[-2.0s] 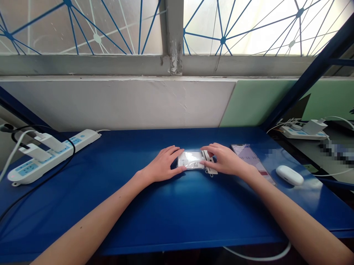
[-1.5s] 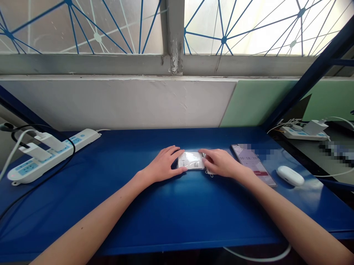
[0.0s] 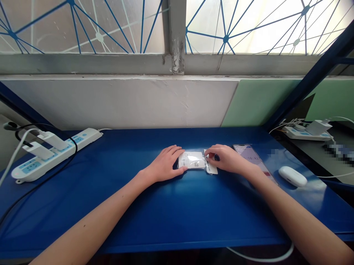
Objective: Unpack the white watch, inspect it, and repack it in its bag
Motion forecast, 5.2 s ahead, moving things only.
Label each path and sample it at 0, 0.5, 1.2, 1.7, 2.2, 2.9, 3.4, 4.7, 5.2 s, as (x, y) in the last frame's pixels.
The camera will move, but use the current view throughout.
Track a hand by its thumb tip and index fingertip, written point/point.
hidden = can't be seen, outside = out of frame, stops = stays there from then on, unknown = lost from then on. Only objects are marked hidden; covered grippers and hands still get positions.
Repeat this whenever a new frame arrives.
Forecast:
white wristwatch: hidden hidden hidden hidden hidden hidden (205, 156) (212, 157) (216, 157)

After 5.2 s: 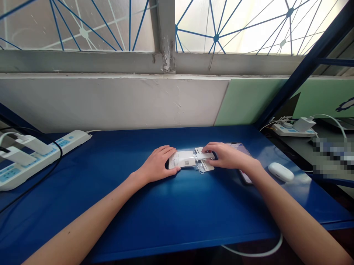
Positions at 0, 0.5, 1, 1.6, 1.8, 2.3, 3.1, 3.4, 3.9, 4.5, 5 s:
white wristwatch: (208, 156) (204, 155) (203, 149) (208, 139) (214, 133) (197, 149) (204, 148) (201, 151) (202, 147) stops
left hand: (180, 169)/(178, 152) (180, 169)/(178, 151) (180, 169)/(178, 151) (179, 170)/(177, 151) (179, 169)/(178, 151) (185, 160)/(186, 141) (206, 160)/(209, 168) (205, 165)/(215, 176) (204, 164)/(213, 174) (203, 162)/(214, 173) (200, 163)/(213, 172)
right hand: (208, 161)/(203, 154) (201, 157)/(197, 154) (207, 149)/(202, 147) (212, 140)/(207, 138) (217, 133)/(212, 130) (201, 151)/(194, 145) (202, 143)/(193, 139) (201, 143)/(190, 142) (201, 144)/(190, 142) (204, 140)/(191, 141) (205, 138)/(189, 139)

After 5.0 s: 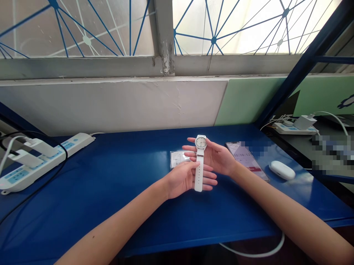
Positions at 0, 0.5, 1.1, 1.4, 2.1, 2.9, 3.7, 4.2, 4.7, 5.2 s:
left hand: (200, 163)/(214, 171) (198, 163)/(211, 171) (199, 164)/(211, 173) (200, 164)/(211, 170) (199, 163)/(210, 170) (200, 165)/(210, 173) (202, 161)/(210, 168) (204, 165)/(209, 168) (207, 169)/(212, 168) (209, 170)/(215, 169)
right hand: (205, 138)/(189, 139) (215, 131)/(189, 139) (215, 132)/(187, 140) (215, 131)/(188, 139) (219, 128)/(192, 137) (211, 133)/(189, 141) (203, 139)/(194, 144) (205, 137)/(194, 138) (199, 147)/(191, 141) (201, 139)/(191, 140)

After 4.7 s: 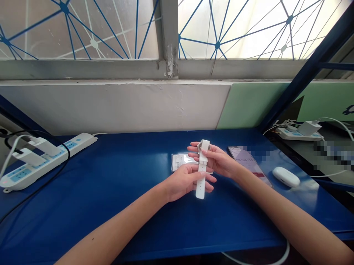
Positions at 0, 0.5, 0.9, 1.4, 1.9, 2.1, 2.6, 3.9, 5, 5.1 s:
left hand: (209, 173)/(214, 173) (211, 174)/(218, 173) (208, 172)/(216, 170) (208, 171)/(215, 169) (207, 168)/(214, 167) (205, 169)/(213, 167) (205, 170)/(214, 168) (205, 160)/(207, 158) (205, 160)/(210, 167) (206, 162)/(210, 169)
right hand: (201, 150)/(194, 144) (204, 143)/(193, 144) (202, 152)/(192, 145) (201, 150)/(192, 143) (199, 147)/(191, 142) (199, 146)/(191, 141) (200, 145)/(191, 141) (204, 141)/(197, 138) (223, 127)/(197, 130) (221, 127)/(196, 131)

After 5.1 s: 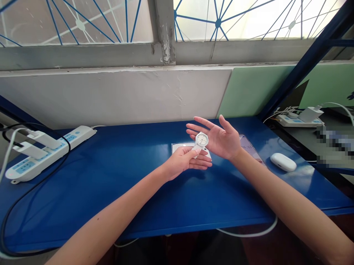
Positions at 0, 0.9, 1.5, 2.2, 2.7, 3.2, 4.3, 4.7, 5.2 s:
white wristwatch: (201, 141) (192, 140) (197, 134) (199, 137) (198, 139) (196, 144) (192, 145) hidden hidden
left hand: (204, 149)/(208, 156) (187, 145)/(192, 138) (189, 152)/(189, 138) (185, 150)/(186, 137) (185, 151)/(186, 138) (189, 155)/(188, 141) (189, 154)/(188, 141) (187, 153)/(188, 139) (186, 150)/(189, 139)
right hand: (219, 114)/(194, 119) (196, 135)/(193, 135) (203, 129)/(201, 131) (207, 135)/(205, 136) (207, 134)/(204, 137) (201, 142)/(200, 141) (197, 145)/(194, 145) (201, 143)/(194, 139) (199, 151)/(187, 139)

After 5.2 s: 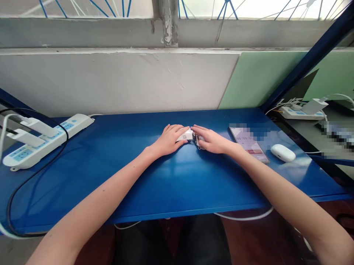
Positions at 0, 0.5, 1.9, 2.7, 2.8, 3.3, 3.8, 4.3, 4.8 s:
white wristwatch: hidden hidden hidden hidden hidden hidden hidden (201, 135) (197, 143)
clear plastic bag with white label: (190, 136) (190, 136) (188, 135) (189, 135) (188, 134) (190, 136) (191, 134) (198, 137) (196, 145)
left hand: (187, 140)/(190, 129) (186, 139)/(189, 129) (187, 139)/(186, 127) (187, 139)/(188, 128) (187, 139)/(188, 128) (188, 142)/(187, 128) (188, 140)/(188, 127) (175, 125)/(182, 121) (193, 151)/(195, 141)
right hand: (200, 141)/(188, 130) (198, 140)/(188, 129) (190, 149)/(188, 133) (186, 160)/(186, 132) (185, 160)/(187, 132) (202, 131)/(196, 123) (203, 129)/(194, 129) (209, 119)/(202, 119) (200, 129)/(192, 128)

